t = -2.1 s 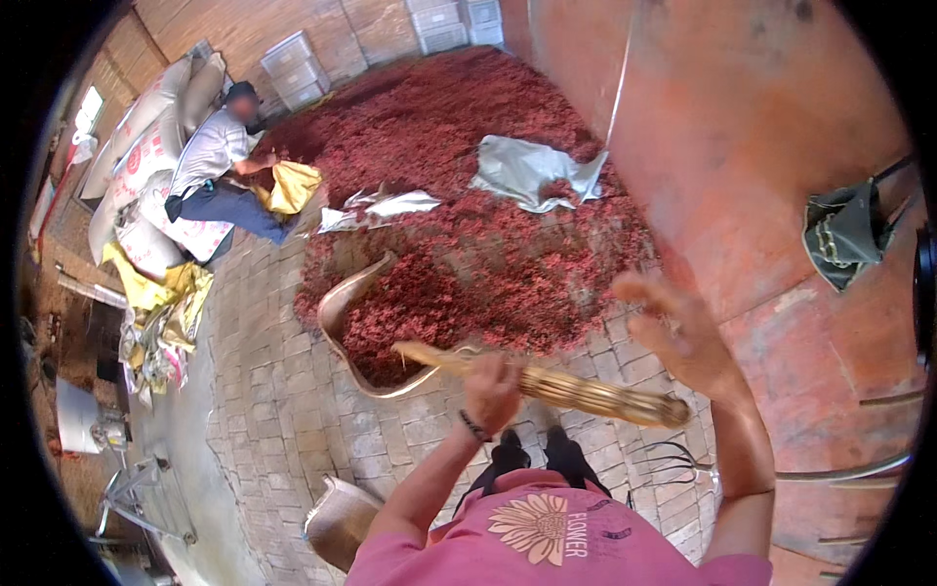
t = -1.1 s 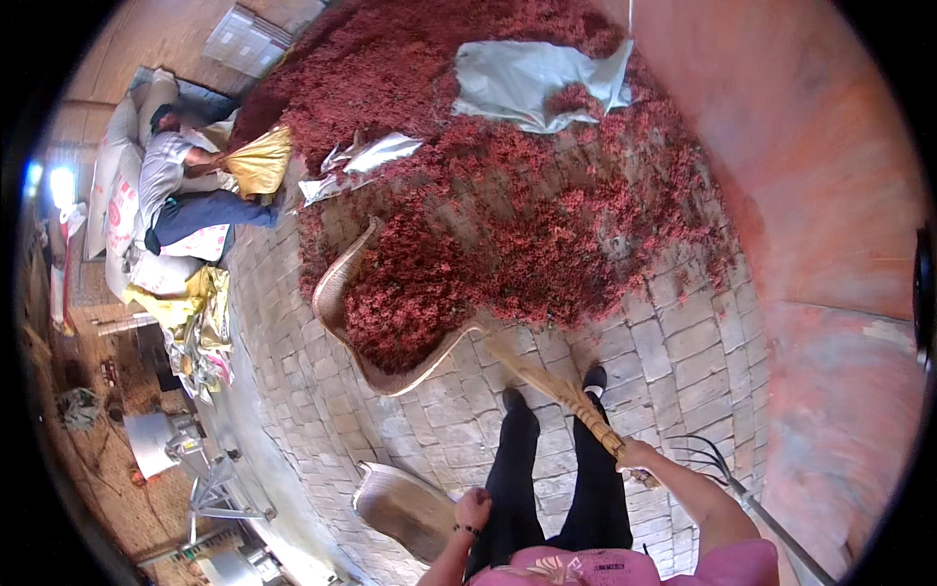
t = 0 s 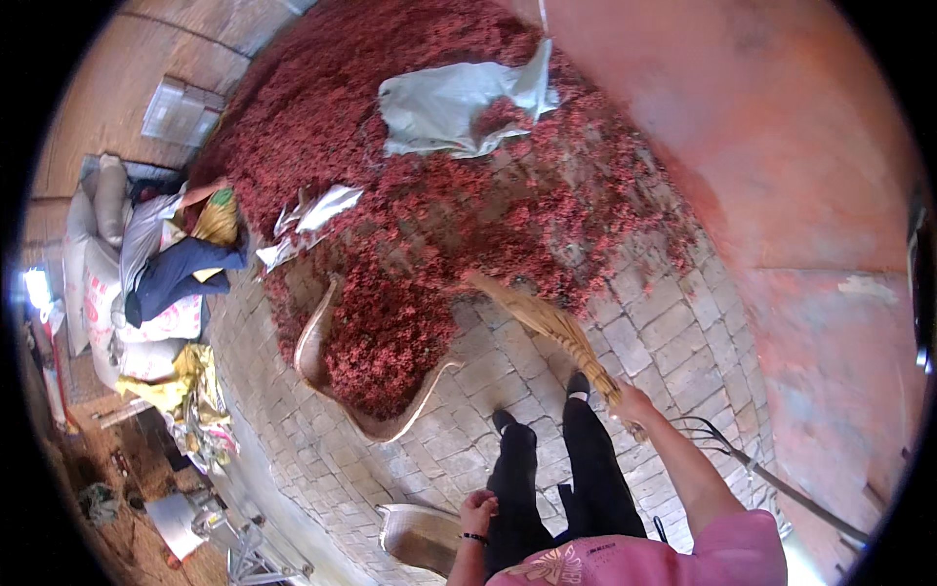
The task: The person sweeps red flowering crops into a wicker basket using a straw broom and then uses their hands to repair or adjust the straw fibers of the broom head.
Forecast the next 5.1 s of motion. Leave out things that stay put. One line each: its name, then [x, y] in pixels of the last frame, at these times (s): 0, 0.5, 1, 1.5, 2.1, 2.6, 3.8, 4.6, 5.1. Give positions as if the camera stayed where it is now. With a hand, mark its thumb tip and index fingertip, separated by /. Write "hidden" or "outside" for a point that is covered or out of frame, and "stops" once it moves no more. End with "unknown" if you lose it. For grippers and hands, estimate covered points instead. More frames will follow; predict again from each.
straw broom: [562, 331] [619, 338] [486, 296] [515, 302] [703, 312] [632, 264] [651, 170] [575, 212] [581, 141]
left hand: [495, 497]/[493, 492] [484, 469]/[484, 465] [436, 473]/[436, 468] [437, 446]/[438, 441] [490, 431]/[492, 426] [498, 419]/[500, 414] [514, 451]/[514, 448] [525, 434]/[525, 430] [523, 407]/[524, 404]
right hand: [611, 414]/[614, 378] [594, 403]/[596, 404] [472, 369]/[478, 367] [535, 399]/[543, 379] [672, 374]/[677, 372] [651, 370]/[660, 345] [688, 244]/[688, 220] [641, 284]/[639, 242] [605, 192]/[609, 179]

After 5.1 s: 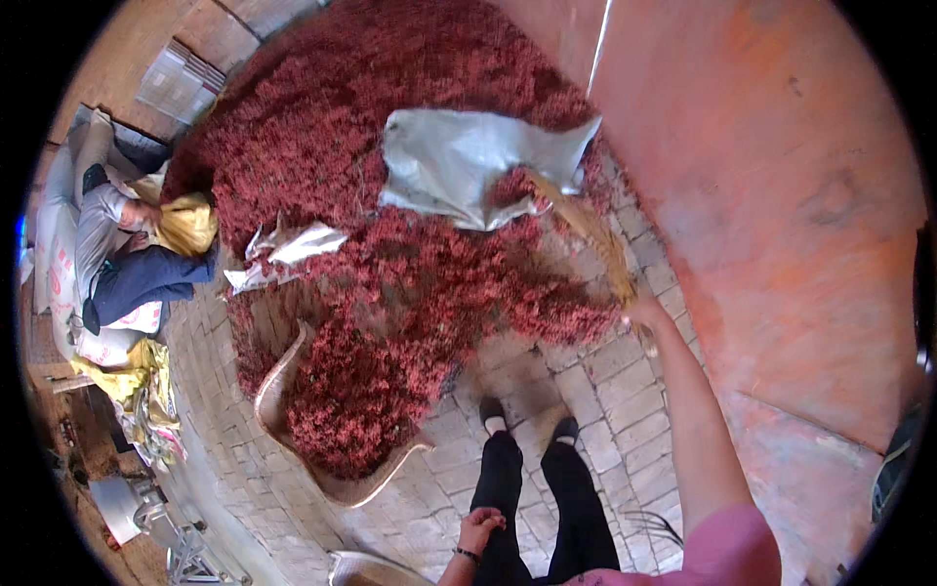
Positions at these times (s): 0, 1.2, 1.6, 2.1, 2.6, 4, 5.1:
straw broom: [606, 249] [604, 261] [575, 258] [596, 241] [571, 265] [620, 357] [455, 351]
left hand: [499, 518]/[499, 514] [592, 466]/[591, 461] [555, 489]/[552, 484] [550, 495]/[549, 491] [540, 498]/[541, 493] [545, 467]/[548, 463] [485, 412]/[488, 410]
right hand: [620, 314]/[624, 296] [700, 326]/[684, 283] [652, 319]/[642, 286] [646, 307]/[647, 286] [641, 333]/[632, 301] [634, 434]/[639, 419] [496, 426]/[504, 398]

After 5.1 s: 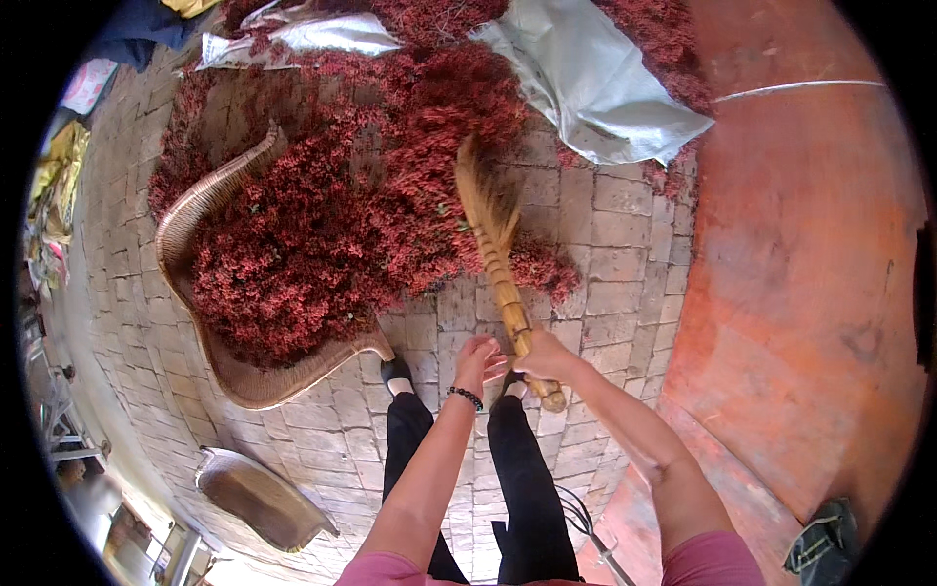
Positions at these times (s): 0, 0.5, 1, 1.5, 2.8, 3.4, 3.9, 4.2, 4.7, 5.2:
straw broom: [493, 249] [538, 261] [677, 249] [534, 234] [465, 279] [467, 270] [340, 302] [301, 327] [276, 358] [394, 266]
left hand: [494, 340]/[490, 337] [503, 364]/[501, 360] [466, 417]/[469, 413] [449, 423]/[455, 417] [440, 416]/[443, 412] [488, 284]/[482, 288] [376, 316]/[372, 316] [342, 347]/[344, 347] [333, 387]/[327, 383] [423, 381]/[421, 369]
right hand: [516, 366]/[528, 332] [579, 403]/[592, 357] [652, 314]/[655, 317] [535, 326]/[552, 311] [466, 392]/[470, 386] [509, 386]/[513, 375] [417, 414]/[420, 403] [382, 445]/[388, 436] [383, 507]/[382, 478] [497, 424]/[498, 370]

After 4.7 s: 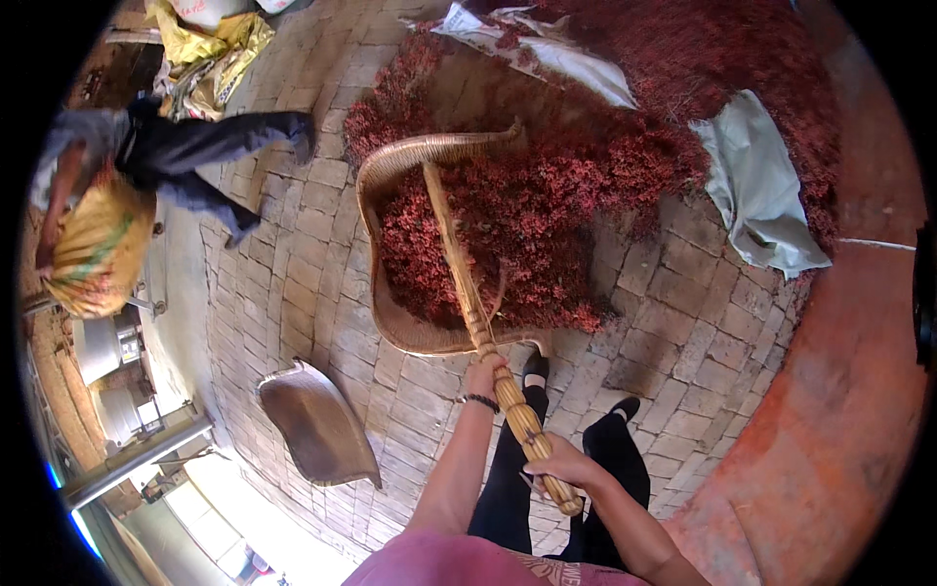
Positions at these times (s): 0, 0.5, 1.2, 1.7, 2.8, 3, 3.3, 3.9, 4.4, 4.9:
straw broom: [474, 315] [611, 287] [661, 221] [728, 218] [663, 225] [639, 227] [613, 229] [536, 249] [476, 260] [612, 275]
heap of red crop clusters: [490, 242] [490, 242] [490, 242] [490, 242] [490, 242] [490, 242] [528, 239] [490, 257] [503, 254] [512, 231]
left hand: [505, 359]/[498, 353] [592, 381]/[586, 372] [533, 441]/[533, 436] [528, 439]/[528, 433] [541, 318]/[537, 304] [546, 204]/[531, 168] [555, 174]/[529, 139] [485, 222]/[475, 194] [422, 232]/[402, 209] [492, 284]/[495, 266]
right hand: [526, 468]/[529, 445] [636, 430]/[648, 392] [686, 308]/[689, 302] [734, 289]/[735, 280] [670, 305]/[678, 289] [656, 316]/[663, 295] [645, 326]/[644, 304] [573, 372]/[574, 348] [513, 370]/[517, 349] [629, 414]/[640, 387]

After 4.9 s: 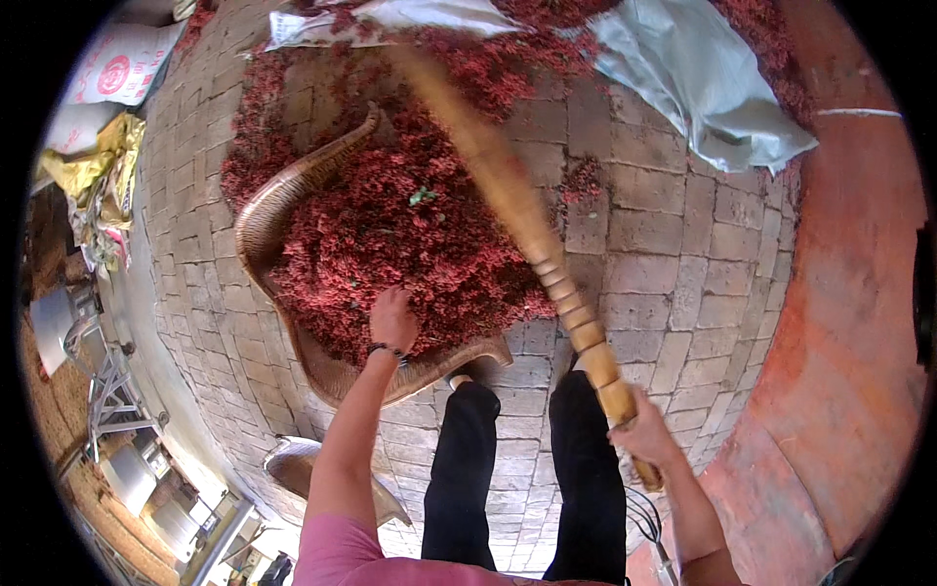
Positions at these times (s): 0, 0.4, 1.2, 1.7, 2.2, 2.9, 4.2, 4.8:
straw broom: [542, 256] [564, 266] [422, 364] [445, 382] [424, 438] [411, 487] outside [575, 542]
heap of red crop clusters: [410, 242] [421, 252] [402, 243] [357, 260] stops
left hand: [410, 311]/[406, 290] [511, 252]/[517, 220] [384, 334]/[385, 315] [336, 407]/[337, 397] [392, 381]/[392, 353] [288, 459]/[265, 438] [427, 585]/[413, 539] [279, 446]/[292, 409]
right hand: [612, 429]/[620, 388] [608, 393]/[617, 367] [533, 517]/[544, 476] [579, 520]/[587, 478] [594, 555]/[599, 521] outside outside outside

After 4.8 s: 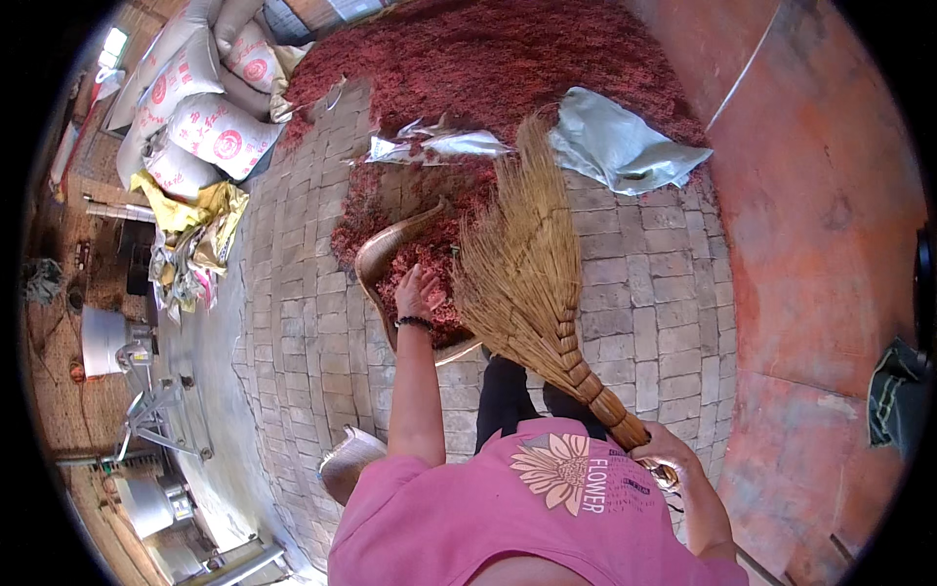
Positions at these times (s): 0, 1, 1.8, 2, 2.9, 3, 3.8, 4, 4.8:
straw broom: [549, 311] [560, 308] [547, 295] [545, 295] [534, 290] [535, 288] [524, 294] [526, 290] [512, 291]
left hand: [421, 265]/[424, 267] [467, 310]/[470, 303] [473, 292]/[459, 263] [469, 291]/[455, 264] [462, 293]/[461, 270] [461, 294]/[460, 271] [435, 289]/[432, 277] [417, 285]/[409, 268] [552, 320]/[561, 302]
right hand: [628, 459]/[622, 434] [635, 454]/[630, 433] [641, 452]/[634, 422] [641, 451]/[633, 421] [637, 444]/[633, 414] [636, 444]/[631, 414] [634, 444]/[632, 415] [638, 438]/[642, 412] [646, 380]/[649, 354]

